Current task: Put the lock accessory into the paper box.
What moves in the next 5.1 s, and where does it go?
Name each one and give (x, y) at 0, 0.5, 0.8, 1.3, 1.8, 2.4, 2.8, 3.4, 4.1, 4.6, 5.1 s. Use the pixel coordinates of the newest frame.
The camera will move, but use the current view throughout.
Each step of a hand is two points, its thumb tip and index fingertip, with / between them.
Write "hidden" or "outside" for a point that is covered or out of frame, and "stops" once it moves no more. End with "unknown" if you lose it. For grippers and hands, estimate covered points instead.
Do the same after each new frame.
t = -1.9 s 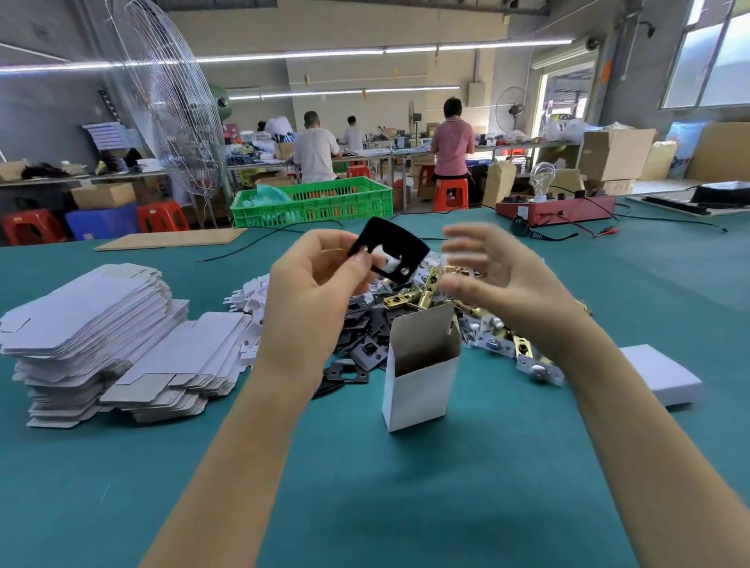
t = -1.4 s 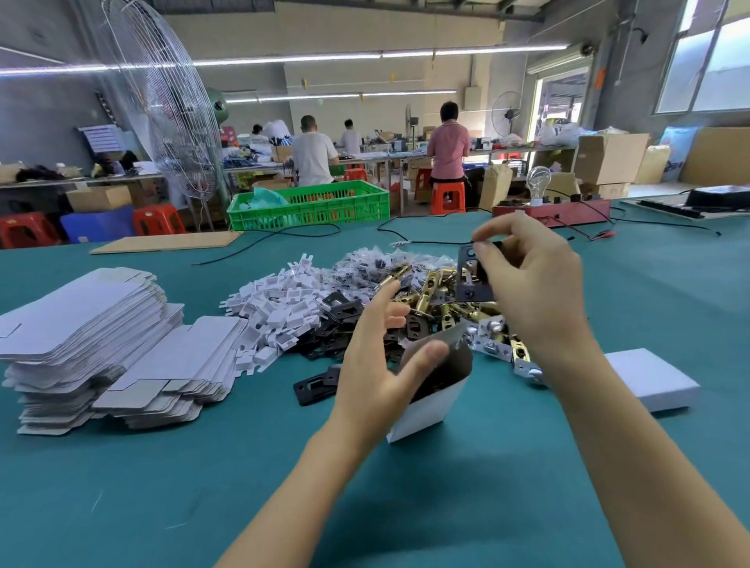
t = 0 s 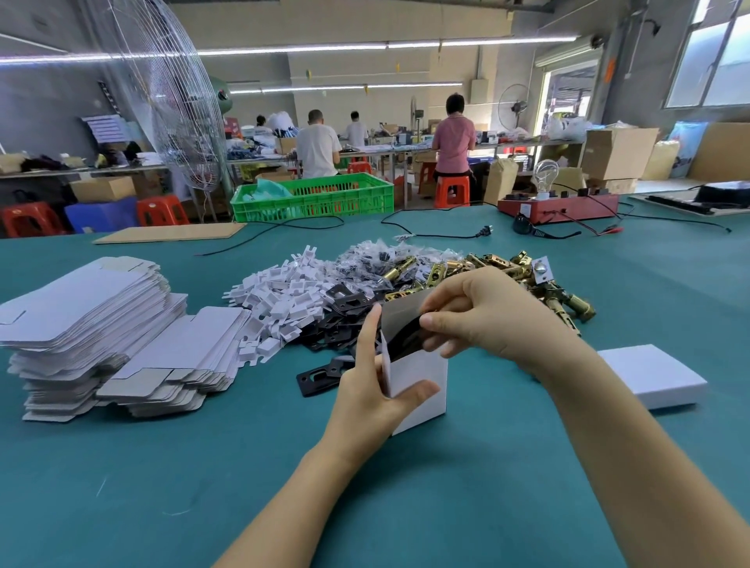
white paper box: (415, 374) (410, 368) (413, 368) (401, 355) (387, 345) (381, 341) (381, 342) (389, 348) (409, 361) (405, 362) (404, 357)
small clear bag of screws: hidden hidden hidden (434, 353) (434, 353) (434, 353) (433, 354) (442, 361) (399, 319) (395, 337) (395, 337)
left hand: (435, 383)/(380, 300) (427, 381)/(405, 336) (429, 384)/(410, 339) (416, 385)/(405, 350) (409, 374)/(391, 340) (403, 366)/(387, 339) (402, 365)/(384, 340) (410, 377)/(395, 343) (419, 390)/(411, 350) (418, 389)/(409, 349) (418, 383)/(412, 351)
right hand: (424, 321)/(422, 323) (410, 318)/(409, 319) (415, 319)/(412, 322) (488, 281)/(478, 291) (426, 306)/(424, 305) (428, 284)/(417, 267) (418, 349)/(414, 337) (449, 341)/(454, 343) (412, 305)/(403, 298) (405, 319)/(388, 320) (431, 269)/(421, 274)

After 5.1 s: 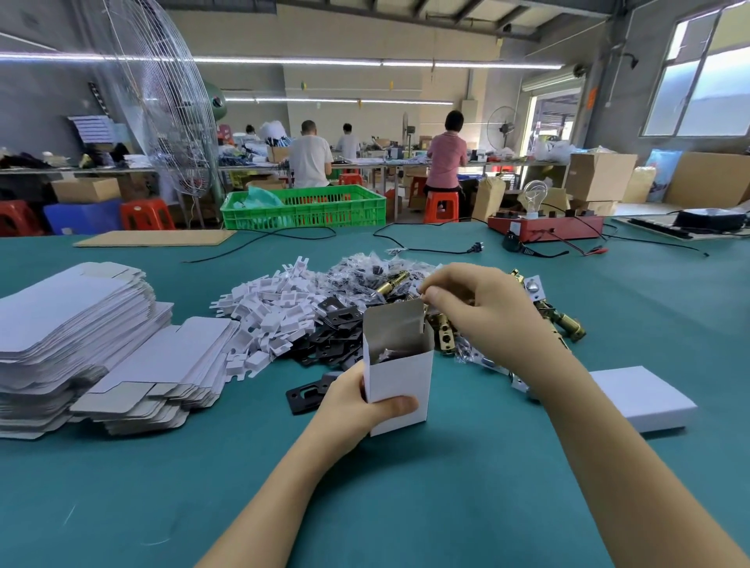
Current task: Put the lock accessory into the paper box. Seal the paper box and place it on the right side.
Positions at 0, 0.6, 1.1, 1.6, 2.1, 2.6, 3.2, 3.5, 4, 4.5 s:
white paper box: (398, 375) (400, 378) (401, 384) (404, 390) (404, 392) (403, 397) stops
left hand: (413, 403)/(407, 368) (413, 382)/(390, 345) (381, 362)/(391, 342) (384, 351)/(392, 356) (370, 346)/(378, 342) (373, 345)/(389, 341) (391, 343)/(395, 339) (382, 341)/(395, 332) (392, 354)/(400, 348) (393, 355)/(397, 353)
right hand: (431, 287)/(420, 291) (412, 372)/(403, 372) (430, 353)/(397, 370) (439, 335)/(392, 352) (424, 347)/(427, 311) (433, 340)/(415, 343) (430, 347)/(407, 349) (423, 345)/(412, 338) (423, 352)/(410, 348) (421, 356)/(410, 347)

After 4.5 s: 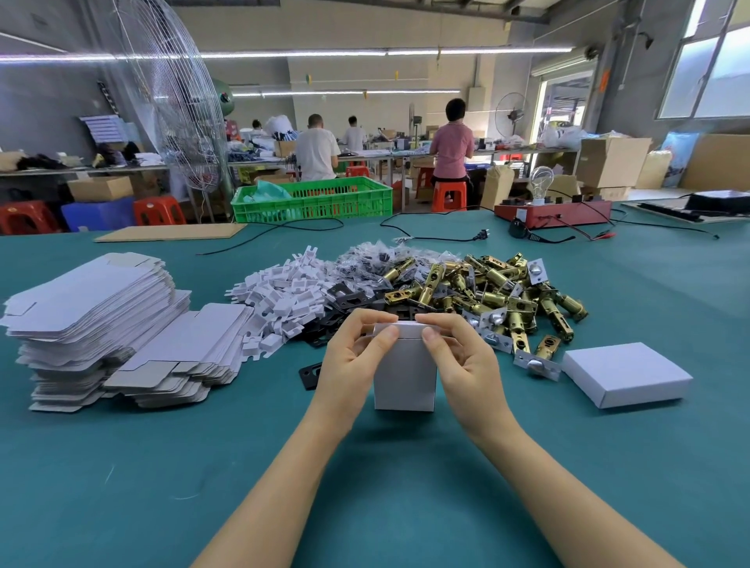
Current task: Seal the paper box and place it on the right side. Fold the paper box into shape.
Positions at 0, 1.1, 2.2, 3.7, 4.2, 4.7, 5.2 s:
white paper box: (405, 368) (428, 353) (682, 423) (697, 420) stops
white folding paper box: (184, 341) (184, 341) (184, 341) (184, 341) (190, 333) (379, 346) (414, 359)
left hand: (397, 329)/(401, 327) (406, 358)/(407, 343) (404, 354)/(417, 373) (253, 329)/(265, 321) (224, 344)/(204, 352) (333, 327)/(348, 338) (395, 365)/(394, 347)
right hand: (424, 330)/(413, 322) (431, 335)/(450, 322) (630, 427)/(677, 371) (480, 366)/(473, 372) (480, 365)/(470, 369) (476, 360)/(466, 356) (431, 358)/(440, 332)

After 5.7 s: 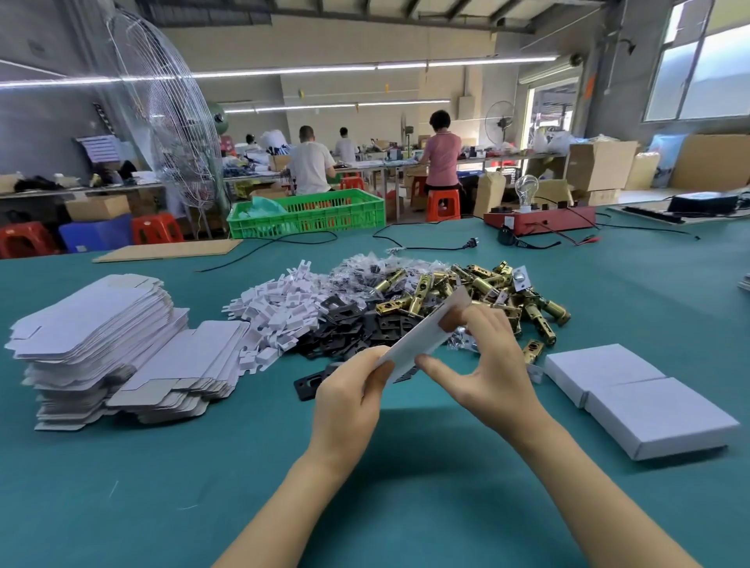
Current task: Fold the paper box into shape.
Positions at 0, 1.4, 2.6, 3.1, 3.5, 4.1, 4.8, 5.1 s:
white folding paper box: (416, 344) (397, 357) (416, 341) (413, 346) (417, 352) (416, 349) (445, 364) (437, 364)
left hand: (388, 361)/(397, 350) (401, 378)/(363, 330) (402, 353)/(401, 329) (404, 354)/(384, 326) (388, 344)/(393, 334) (410, 358)/(409, 332) (432, 355)/(427, 335) (424, 353)/(422, 332)
right hand: (417, 356)/(441, 329) (399, 368)/(429, 383) (426, 341)/(435, 325) (415, 349)/(429, 335) (435, 332)/(440, 319) (405, 350)/(407, 343) (481, 323)/(463, 352) (474, 323)/(453, 349)

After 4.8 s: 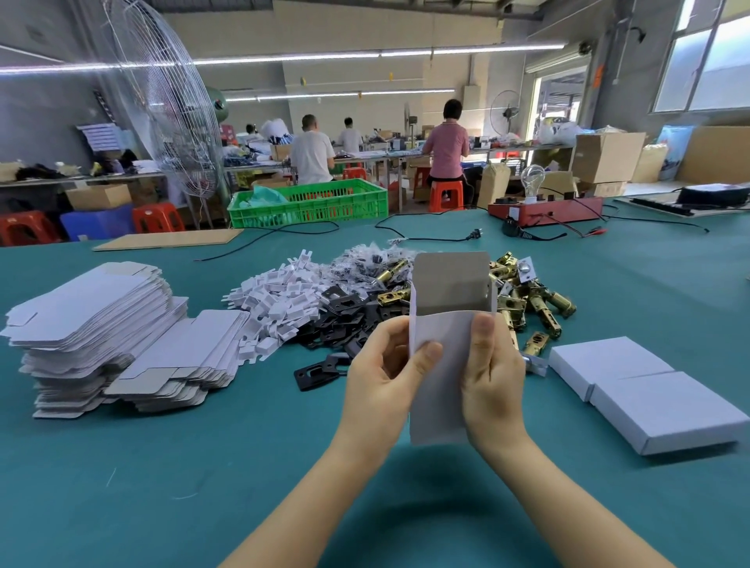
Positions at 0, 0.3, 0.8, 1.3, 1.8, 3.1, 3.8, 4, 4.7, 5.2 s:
white folding paper box: (449, 355) (440, 355) (423, 356) (418, 358) (429, 370) (428, 376) stops
left hand: (435, 346)/(430, 325) (426, 344)/(425, 323) (413, 347)/(398, 298) (406, 326)/(404, 308) (399, 305)/(413, 317) (414, 308)/(415, 301) (411, 310)/(424, 305) (411, 312)/(423, 309) (412, 314)/(423, 312) (409, 316)/(418, 317)
right hand: (486, 314)/(467, 343) (480, 313)/(457, 340) (447, 316)/(451, 297) (441, 316)/(441, 290) (465, 309)/(444, 321) (451, 306)/(441, 308) (450, 311)/(442, 305) stops

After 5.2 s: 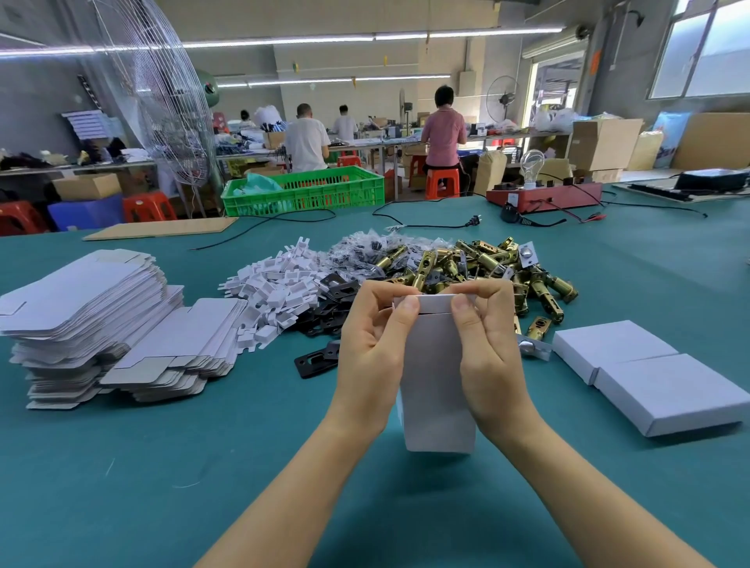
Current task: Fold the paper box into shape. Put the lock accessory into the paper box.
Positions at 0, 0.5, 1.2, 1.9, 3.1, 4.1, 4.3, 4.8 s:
white folding paper box: (436, 364) (444, 368) (440, 370) (416, 317) (396, 347) stops
brass door latch: hidden hidden hidden hidden hidden (486, 272) (496, 265) (467, 255)
left hand: (416, 298)/(425, 299) (447, 325)/(438, 301) (422, 310)/(426, 308) (433, 359)/(444, 337) (407, 375)/(398, 345) (404, 366)/(395, 338) (405, 366)/(396, 337) (407, 370)/(400, 341)
right hand: (457, 296)/(451, 293) (461, 290)/(456, 294) (440, 303)/(441, 295) (447, 294)/(416, 306) (439, 331)/(438, 326) (481, 268)/(484, 263) (500, 252)/(485, 258) (463, 240)/(465, 252)

